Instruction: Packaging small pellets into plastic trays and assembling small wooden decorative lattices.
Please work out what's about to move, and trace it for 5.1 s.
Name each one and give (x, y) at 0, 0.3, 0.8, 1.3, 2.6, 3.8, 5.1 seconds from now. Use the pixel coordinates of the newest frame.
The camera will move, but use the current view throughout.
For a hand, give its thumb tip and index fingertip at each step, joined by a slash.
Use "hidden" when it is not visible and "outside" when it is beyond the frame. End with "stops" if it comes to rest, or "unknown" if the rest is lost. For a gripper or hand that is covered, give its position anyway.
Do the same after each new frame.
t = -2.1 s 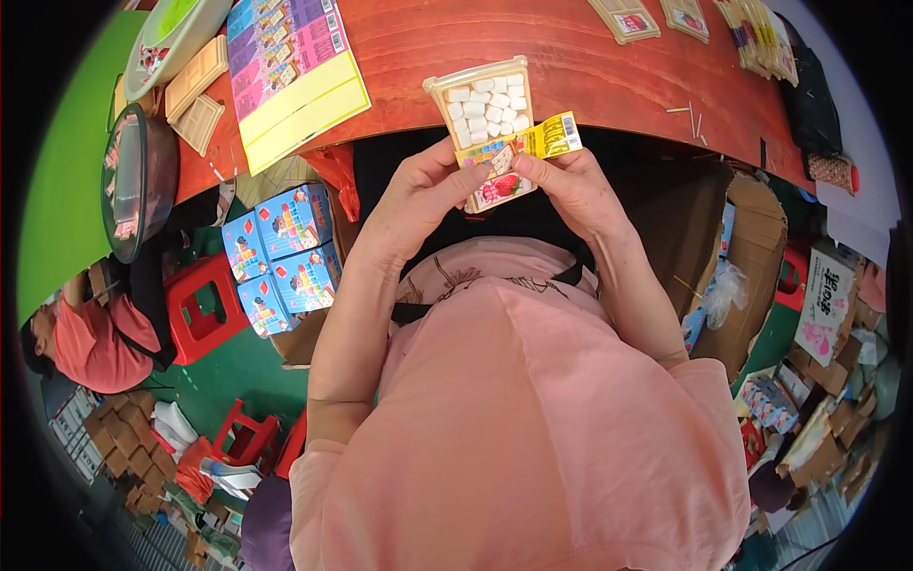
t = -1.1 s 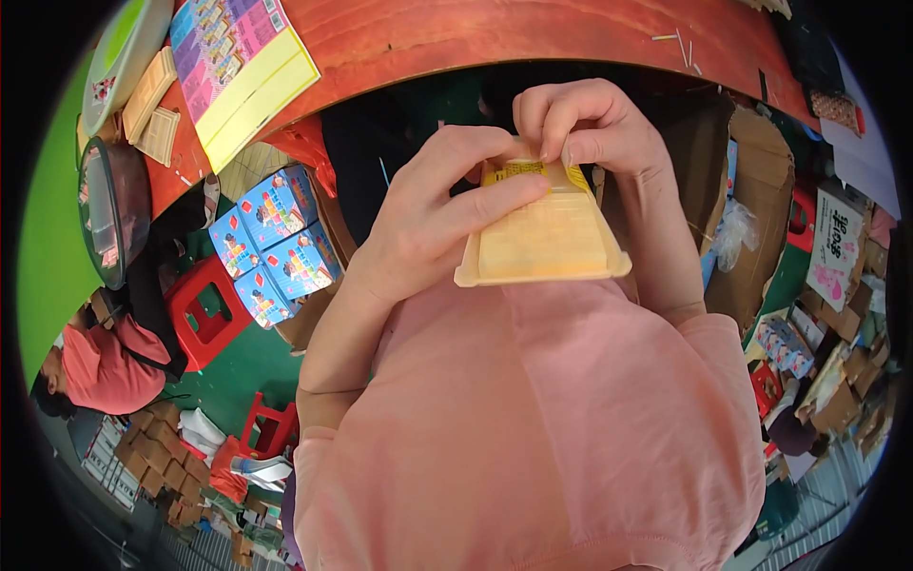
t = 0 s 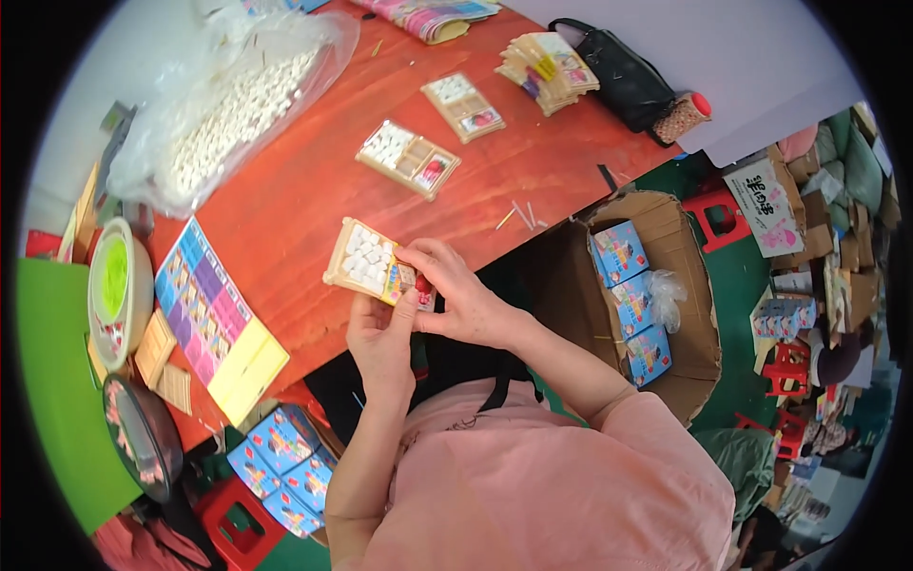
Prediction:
beige plastic tray of white pellets: (382, 267) (492, 140) (550, 55) (535, 44) (556, 49) stops
yellow label strip: (397, 277) (504, 152) (546, 59) (531, 49) hidden hidden hidden
pink label strip: (222, 344) (222, 344) (222, 344) (222, 344) (278, 341) (280, 350) (325, 173)
sheet of colorful labels: (217, 325) (217, 325) (217, 325) (217, 325) (270, 314) (277, 321) (273, 309)
left hand: (408, 293)/(388, 267) (409, 284)/(396, 261) (414, 296)/(409, 285) (365, 316)/(359, 308) (276, 391)/(272, 385) (279, 391)/(279, 386) (252, 372)/(248, 373)
right hand: (413, 319)/(401, 251) (500, 179)/(516, 139) (546, 71)/(563, 44) (529, 63)/(548, 35) (264, 387)/(258, 381) (269, 386)/(270, 380) (397, 157)/(383, 160)

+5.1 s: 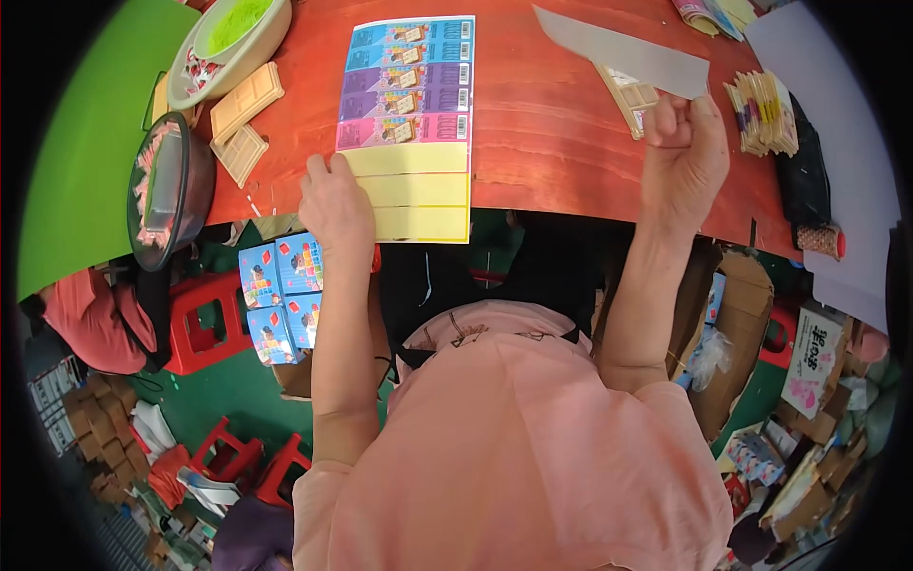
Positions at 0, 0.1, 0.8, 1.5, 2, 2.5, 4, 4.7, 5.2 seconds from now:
beige plastic tray of white pellets: (631, 97) (631, 97) (622, 96) (608, 158) (608, 158) (608, 158) (549, 245) (549, 237) (554, 316)
pink label strip: (625, 54) (639, 97) (535, 85) (586, 118) (624, 162) (609, 159) (558, 250) (563, 238) (559, 297)
sheet of colorful labels: (405, 130) (412, 123) (410, 166) stops
left hand: (348, 174)/(344, 173) (357, 155)/(352, 149) (441, 98)/(460, 115) (516, 108)/(527, 126) (562, 165)/(567, 182) (558, 168)/(559, 183) (541, 238)/(574, 238) (488, 242)/(490, 236) (514, 298)/(524, 283)
right hand: (692, 100)/(681, 92) (680, 117)/(672, 115) (608, 96)/(627, 79) (639, 126)/(614, 109) (652, 148)/(658, 125) (634, 146)/(631, 136) (586, 239)/(592, 190) (580, 231)/(590, 183) (605, 288)/(594, 291)

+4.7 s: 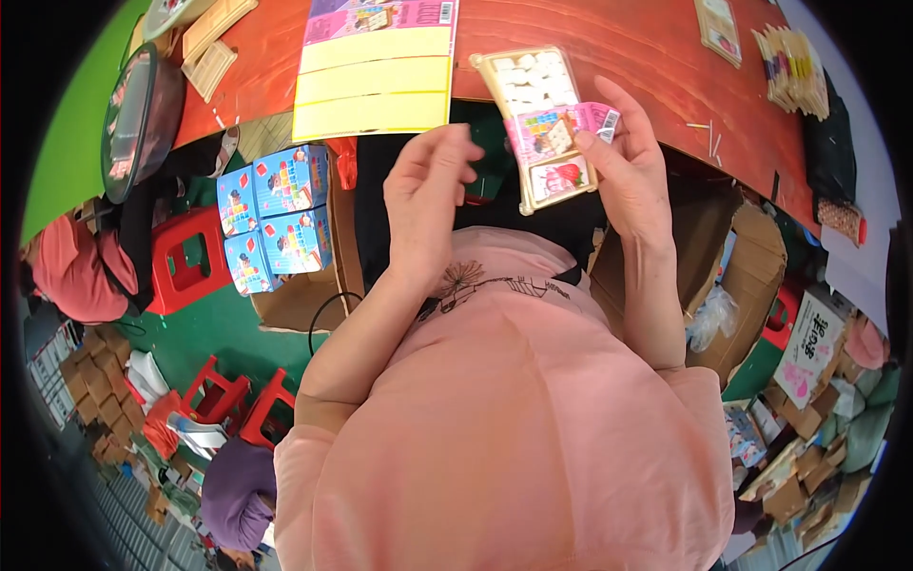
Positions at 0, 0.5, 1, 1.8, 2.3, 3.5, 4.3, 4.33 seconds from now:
beige plastic tray of white pellets: (538, 128) (517, 208) (566, 282) (592, 266) (573, 133) (819, 76) stops
beige plastic tray of white pellets: (719, 29) (719, 29) (719, 29) (719, 29) (719, 29) (719, 29) (631, 34) (630, 43)
pink label strip: (556, 130) (515, 177) (584, 250) (597, 233) (589, 166) hidden hidden hidden
sheet of colorful labels: (377, 50) (377, 50) (377, 50) (377, 50) (377, 50) (377, 50) (393, 25) (395, 26)
left hand: (464, 137)/(468, 133) (491, 200)/(503, 180) (546, 255)/(573, 228) (556, 243)/(587, 214) (553, 166)/(545, 135) (386, 93)/(390, 79) (366, 116)/(346, 106) (360, 115)/(338, 107)
right hand: (579, 132)/(594, 84) (609, 199)/(594, 199) (588, 252)/(578, 229) (608, 221)/(602, 211) (638, 166)/(608, 117) (804, 64)/(812, 56) (598, 33)/(623, 8) (568, 36)/(586, 7)

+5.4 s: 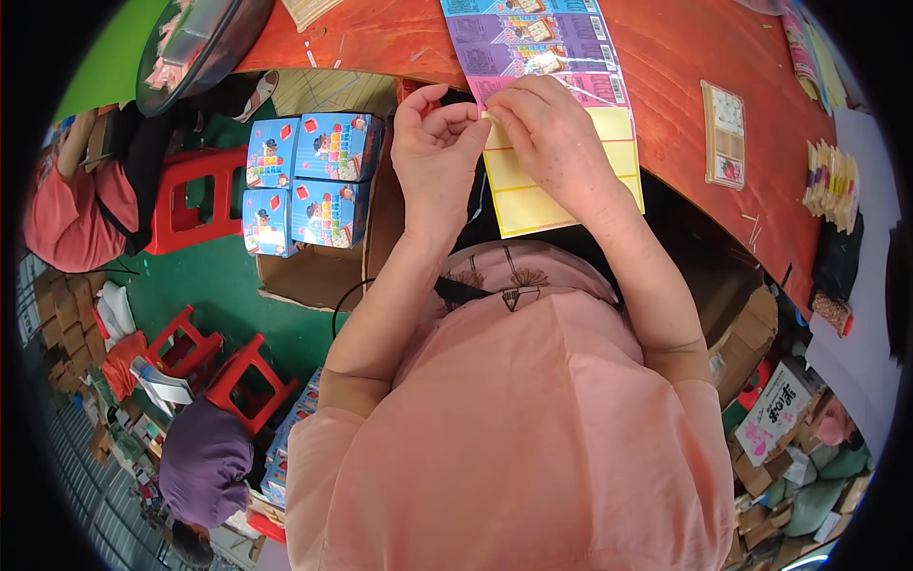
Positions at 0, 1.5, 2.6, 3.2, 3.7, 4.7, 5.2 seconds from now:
beige plastic tray of white pellets: (725, 134) (725, 134) (725, 134) (725, 134) (725, 134) (672, 187) (678, 196)
pink label strip: (553, 90) (809, 149) (718, 185) (724, 144) (719, 142) (673, 199) (680, 207)
sheet of colorful labels: (548, 94) (509, 1) (470, 8) stops
left hand: (486, 119)/(447, 91) (506, 19)/outside (678, 171)/(656, 135) (690, 122)/(677, 109) (685, 125)/(675, 116) (665, 213)/(643, 192) (671, 208)/(669, 204)
right hand: (502, 115)/(501, 103) (806, 169)/(809, 161) (755, 202)/(762, 191) (754, 158)/(750, 151) (750, 156)/(743, 148) (686, 202)/(698, 188) (689, 207)/(700, 189)

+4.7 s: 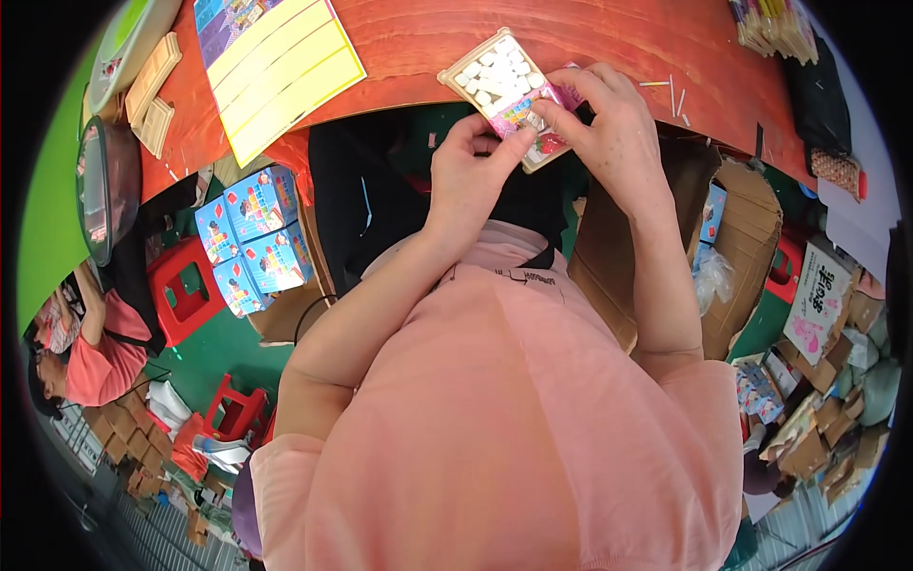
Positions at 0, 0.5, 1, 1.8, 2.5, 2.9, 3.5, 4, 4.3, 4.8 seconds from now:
beige plastic tray of white pellets: (509, 100) (516, 109) (509, 120) (462, 127) (521, 283) (508, 269) (544, 218) (607, 130) (691, 176) (607, 215)
pink label strip: (525, 111) (535, 115) (528, 124) (503, 139) (517, 224) (515, 223) (523, 187) (570, 153) (607, 127) (560, 166)
left hand: (526, 131)/(505, 119) (525, 123)/(531, 117) (488, 126)/(517, 110) (458, 163)/(464, 141) (480, 250)/(504, 223) (474, 246)/(493, 205) (493, 217)/(500, 178) (521, 170)/(521, 134) (555, 158)/(586, 144) (528, 192)/(542, 183)
right hand: (545, 107)/(558, 81) (550, 110)/(561, 81) (560, 101)/(550, 80) (548, 136)/(569, 62) (571, 238)/(554, 223) (531, 237)/(528, 209) (601, 319)/(517, 180) (550, 167)/(548, 132) (619, 183)/(619, 166) (600, 181)/(583, 161)

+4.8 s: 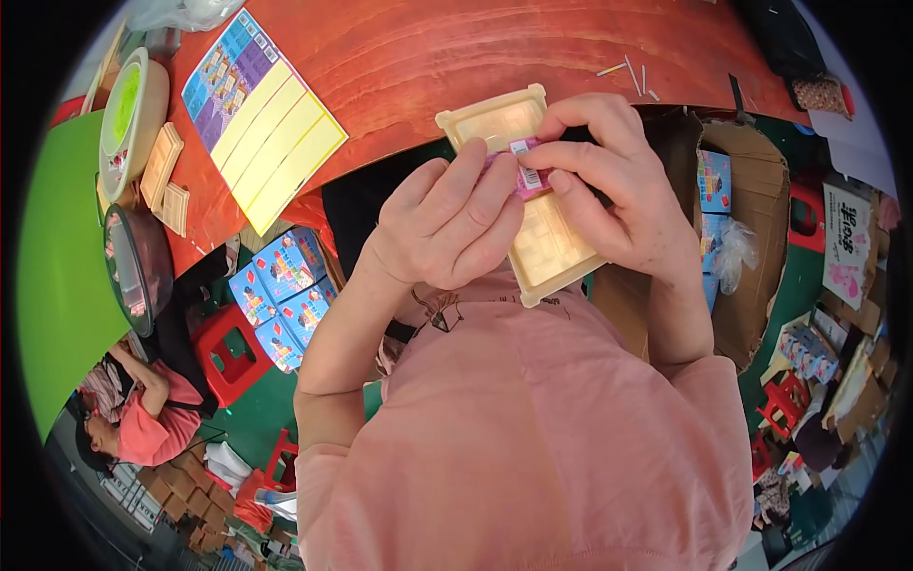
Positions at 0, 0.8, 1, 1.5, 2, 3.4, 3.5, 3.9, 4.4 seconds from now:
beige plastic tray of white pellets: (525, 194) (533, 29) hidden hidden hidden hidden hidden hidden hidden
pink label strip: (525, 168) (550, 50) hidden hidden hidden hidden hidden hidden hidden
sheet of colorful labels: (260, 120) (260, 120) (260, 120) (260, 120) (260, 120) (275, 107) (268, 118) (334, 11) hidden
left hand: (505, 200)/(512, 188) (525, 93)/(497, 50) (499, 101)/(482, 59) (500, 109)/(495, 87) (496, 109)/(498, 93) (275, 206)/(254, 212) (273, 207)/(250, 210) (318, 141)/(299, 130) (317, 126)/(302, 121)
right hand: (567, 171)/(544, 158) (556, 81)/(597, 7) unknown

